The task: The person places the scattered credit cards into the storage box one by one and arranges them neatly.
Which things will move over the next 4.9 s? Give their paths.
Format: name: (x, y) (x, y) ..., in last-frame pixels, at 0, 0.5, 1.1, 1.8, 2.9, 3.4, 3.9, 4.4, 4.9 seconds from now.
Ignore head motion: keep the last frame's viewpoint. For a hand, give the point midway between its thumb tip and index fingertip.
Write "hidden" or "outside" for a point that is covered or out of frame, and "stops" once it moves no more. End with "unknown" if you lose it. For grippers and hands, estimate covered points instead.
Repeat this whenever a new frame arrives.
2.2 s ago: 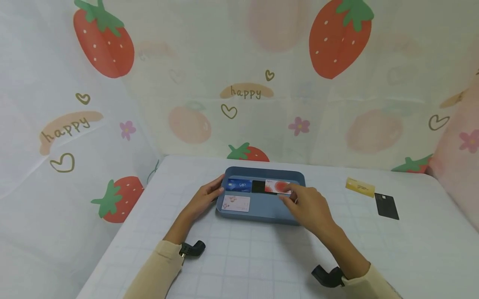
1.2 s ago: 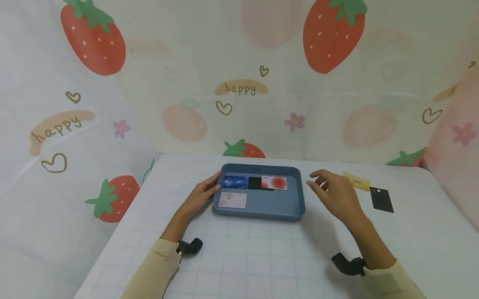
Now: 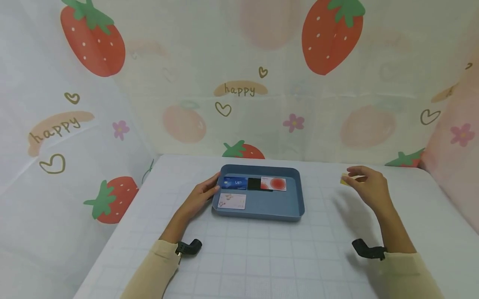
black credit card: (380, 201) (380, 201) (380, 201) (381, 199) (377, 197) (376, 196) (376, 195) (376, 189) (375, 185)
right hand: (335, 171) (349, 175) (364, 185) (371, 197) (371, 201) (373, 198) (376, 194) (375, 189) (372, 183)

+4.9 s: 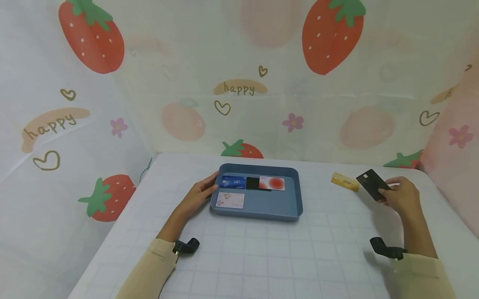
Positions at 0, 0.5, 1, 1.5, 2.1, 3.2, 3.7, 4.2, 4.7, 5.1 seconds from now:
black credit card: (374, 185) (367, 181) (359, 180) (352, 178) (343, 178) (322, 181) (308, 187) (289, 190) (277, 196) (270, 199)
right hand: (370, 184) (364, 180) (356, 178) (348, 175) (339, 174) (320, 176) (307, 181) (288, 184) (276, 187) (269, 190)

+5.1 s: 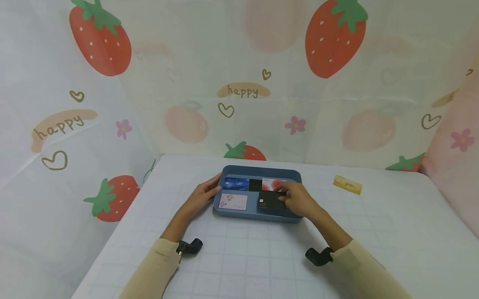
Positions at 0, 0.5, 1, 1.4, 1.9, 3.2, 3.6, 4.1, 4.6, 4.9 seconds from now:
black credit card: (272, 200) (265, 203) (264, 204) (262, 205) stops
right hand: (271, 192) (265, 193) (262, 195) (261, 195) (260, 196) (260, 197) (269, 190) (283, 185) (299, 177) (309, 173)

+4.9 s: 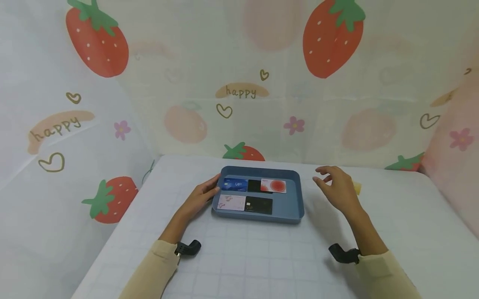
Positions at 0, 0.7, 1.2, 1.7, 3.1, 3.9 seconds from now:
yellow credit card: (357, 188) (357, 188) (357, 188) (357, 188) (346, 184) (346, 188)
right hand: (308, 173) (318, 172) (328, 175) (337, 179) (343, 187) (342, 188)

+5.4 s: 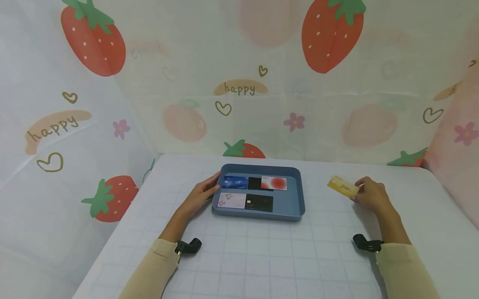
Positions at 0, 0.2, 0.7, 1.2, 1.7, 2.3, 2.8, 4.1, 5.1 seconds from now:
yellow credit card: (344, 187) (344, 187) (344, 186) (344, 185) (343, 186) (339, 182) (334, 180) (320, 177) (305, 182)
right hand: (344, 189) (343, 188) (343, 187) (344, 183) (343, 182) (340, 178) (334, 175) (323, 171) (308, 176)

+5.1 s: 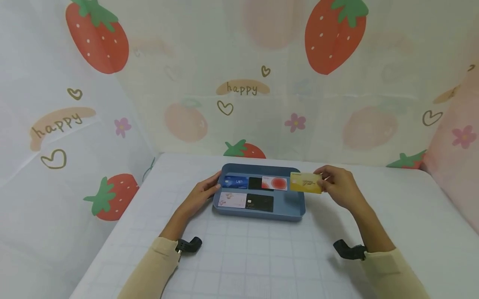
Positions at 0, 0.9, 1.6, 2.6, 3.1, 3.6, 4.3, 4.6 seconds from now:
yellow credit card: (306, 183) (290, 192) (278, 196) (273, 202) stops
right hand: (309, 177) (294, 185) (282, 189) (276, 194) stops

